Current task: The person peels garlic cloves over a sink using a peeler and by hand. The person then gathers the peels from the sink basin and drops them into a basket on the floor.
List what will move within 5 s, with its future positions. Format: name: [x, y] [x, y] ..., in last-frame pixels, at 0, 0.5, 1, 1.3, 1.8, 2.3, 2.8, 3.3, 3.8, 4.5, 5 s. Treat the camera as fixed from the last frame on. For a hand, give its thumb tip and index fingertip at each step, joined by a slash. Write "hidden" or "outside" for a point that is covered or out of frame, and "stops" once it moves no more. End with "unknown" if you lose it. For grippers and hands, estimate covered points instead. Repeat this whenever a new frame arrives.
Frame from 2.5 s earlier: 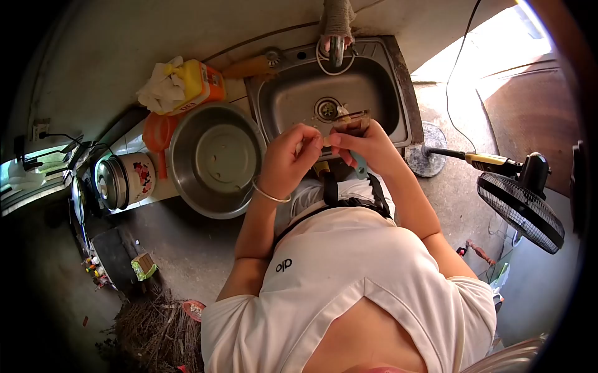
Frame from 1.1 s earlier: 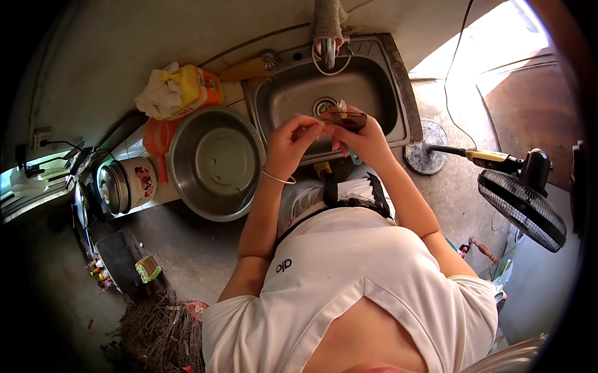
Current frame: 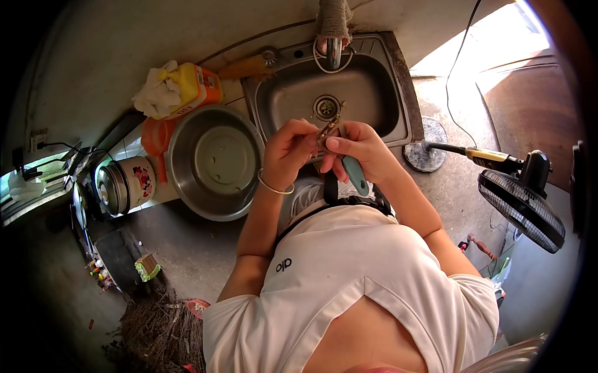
peeler with teal handle: [345, 153] [344, 152] [341, 150] [354, 143] [352, 129] [345, 149] [347, 144] [360, 117] [361, 117] [376, 127] [376, 139]
small garlic clove: [320, 136] [317, 131] [311, 121] [301, 114] [319, 122] [324, 119] [323, 119] [329, 112] [329, 116] [342, 128] [342, 137]
left hand: [314, 137]/[318, 134] [312, 131]/[315, 128] [300, 120]/[308, 119] [292, 115]/[300, 119] [308, 126]/[314, 118] [325, 131]/[320, 122] [320, 125]/[319, 120] [310, 117]/[311, 113] [323, 122]/[322, 116] [322, 133]/[327, 133] [331, 140]/[330, 132]
right hand: [331, 140]/[325, 146] [330, 135]/[323, 145] [327, 134]/[321, 143] [338, 133]/[324, 131] [326, 128]/[325, 118] [336, 132]/[336, 117] [334, 133]/[331, 118] [336, 111]/[330, 109] [339, 118]/[333, 111] [349, 127]/[344, 123] [350, 140]/[346, 129]

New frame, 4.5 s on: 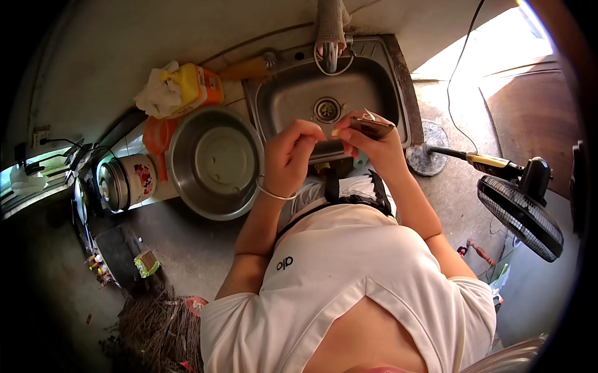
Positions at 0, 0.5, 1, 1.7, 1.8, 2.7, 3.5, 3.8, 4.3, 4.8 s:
peeler with teal handle: [369, 132] [369, 145] [366, 153] [376, 162] [379, 162] [375, 171] [374, 168] [373, 163] [385, 147] [377, 144]
small garlic clove: [335, 132] [335, 142] [336, 159] [341, 158] [342, 156] [350, 149] [348, 146] [350, 143] [353, 139] [347, 134]
left hand: [316, 137]/[320, 138] [324, 144]/[323, 137] [326, 162]/[329, 154] [333, 159]/[333, 157] [332, 158]/[333, 156] [343, 156]/[346, 146] [342, 151]/[344, 142] [340, 150]/[344, 142] [334, 143]/[335, 133] [338, 139]/[337, 130]
right hand: [342, 132]/[338, 127] [343, 145]/[339, 134] [345, 158]/[340, 152] [349, 164]/[348, 153] [350, 163]/[351, 152] [358, 161]/[363, 147] [354, 157]/[360, 144] [353, 155]/[357, 142] [355, 145]/[357, 134] [352, 142]/[348, 131]

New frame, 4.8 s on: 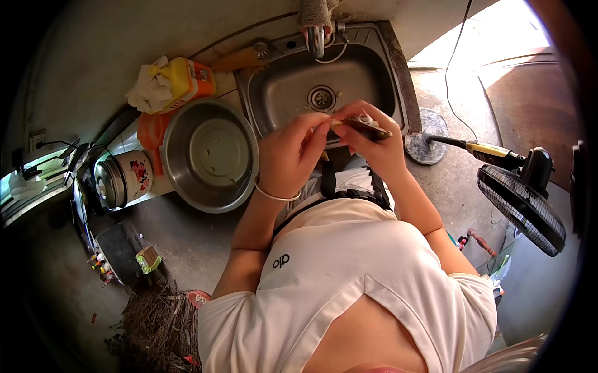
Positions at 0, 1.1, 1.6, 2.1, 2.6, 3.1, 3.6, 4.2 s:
peeler with teal handle: [367, 131] [360, 116] [359, 118] [367, 123] [370, 125] [367, 125] [361, 124] [363, 126]
small garlic clove: [335, 121] [326, 111] [329, 112] [329, 121] [334, 120] [334, 117] [327, 116] [327, 118]
left hand: [325, 127]/[324, 116] [316, 118]/[315, 110] [308, 120]/[317, 109] [318, 123]/[322, 114] [326, 121]/[320, 115] [328, 121]/[320, 118] [322, 119]/[316, 118] [318, 118]/[311, 115]
right hand: [340, 129]/[336, 117] [332, 114]/[327, 107] [336, 109]/[331, 107] [335, 126]/[333, 113] [340, 128]/[335, 115] [340, 115]/[332, 105] [333, 117]/[327, 112] [333, 121]/[325, 112]

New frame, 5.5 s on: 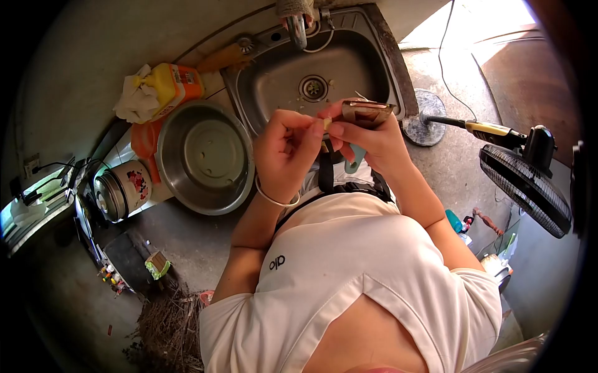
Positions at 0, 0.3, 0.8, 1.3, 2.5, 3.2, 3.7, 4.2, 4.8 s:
peeler with teal handle: [363, 128] [361, 132] [357, 137] [354, 139] [360, 131] [357, 122] [345, 116] [352, 109] [357, 111]
small garlic clove: [327, 122] [326, 126] [323, 134] [319, 138] [326, 134] [318, 126] [311, 115] [312, 113] [318, 110]
left hand: [318, 126]/[309, 124] [319, 127]/[311, 127] [318, 140]/[310, 137] [316, 144]/[308, 141] [319, 142]/[316, 133] [312, 133]/[307, 126] [307, 125]/[304, 121] [303, 116]/[305, 117] [312, 118]/[311, 115]
right hand: [333, 124]/[322, 115] [333, 127]/[322, 118] [330, 134]/[319, 126] [327, 136]/[318, 127] [336, 139]/[330, 131] [328, 127]/[319, 118] [327, 124]/[320, 117] [323, 114]/[316, 108] [328, 110]/[321, 104]

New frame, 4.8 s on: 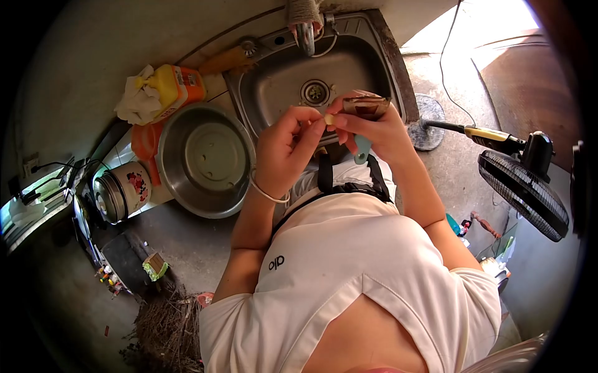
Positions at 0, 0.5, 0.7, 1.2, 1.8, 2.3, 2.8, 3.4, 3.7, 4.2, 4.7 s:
peeler with teal handle: [364, 120] [366, 124] [360, 128] [223, 141] [296, 125] [338, 113] [334, 125] [328, 135] [328, 135] [330, 136] [336, 142]
small garlic clove: [329, 119] [333, 120] [328, 121] [196, 165] stops
small garlic clove: hidden hidden hidden hidden hidden [312, 105] [304, 111] [303, 117] stops
left hand: [321, 126]/[319, 123] [324, 130]/[320, 122] [311, 127]/[309, 121] [231, 130]/[249, 114] [258, 104]/[273, 106] [293, 105]/[291, 89] [299, 116]/[298, 104] [295, 123]/[299, 114] stops
right hand: [336, 118]/[329, 112] [341, 118]/[333, 114] [339, 118]/[329, 114] [219, 155]/[216, 146] [283, 132]/[280, 118] [317, 99]/[314, 100] [314, 106]/[310, 115] [311, 126]/[308, 133] [310, 125]/[308, 132] [311, 126]/[308, 131] [318, 129]/[318, 135]

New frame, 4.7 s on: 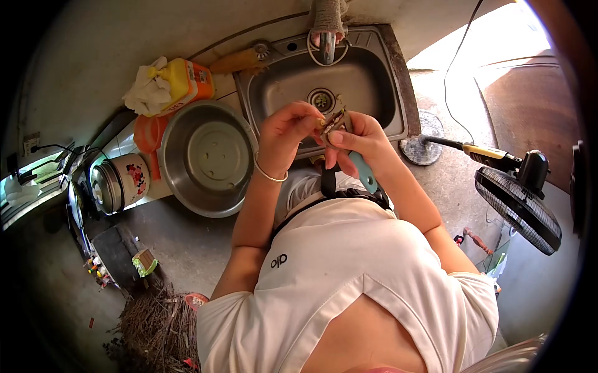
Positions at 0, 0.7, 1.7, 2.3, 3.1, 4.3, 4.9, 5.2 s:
peeler with teal handle: [349, 146] [349, 141] [360, 151] [360, 167] [365, 152] [350, 108] [354, 103] [348, 113]
small garlic clove: [320, 122] [324, 122] [333, 131] [332, 149] [306, 131] [314, 109] [297, 97] [310, 103]
left hand: [313, 121]/[318, 117] [316, 127]/[319, 119] [323, 131]/[325, 127] [322, 145]/[326, 139] [291, 129]/[301, 127] [303, 105]/[305, 101] [283, 93]/[295, 93] [296, 100]/[305, 100]
right hand: [335, 132]/[333, 139] [334, 125]/[332, 125] [345, 133]/[343, 131] [345, 157]/[342, 144] [355, 139]/[346, 122] [328, 113]/[327, 76] [331, 103]/[337, 89] [324, 116]/[332, 100]

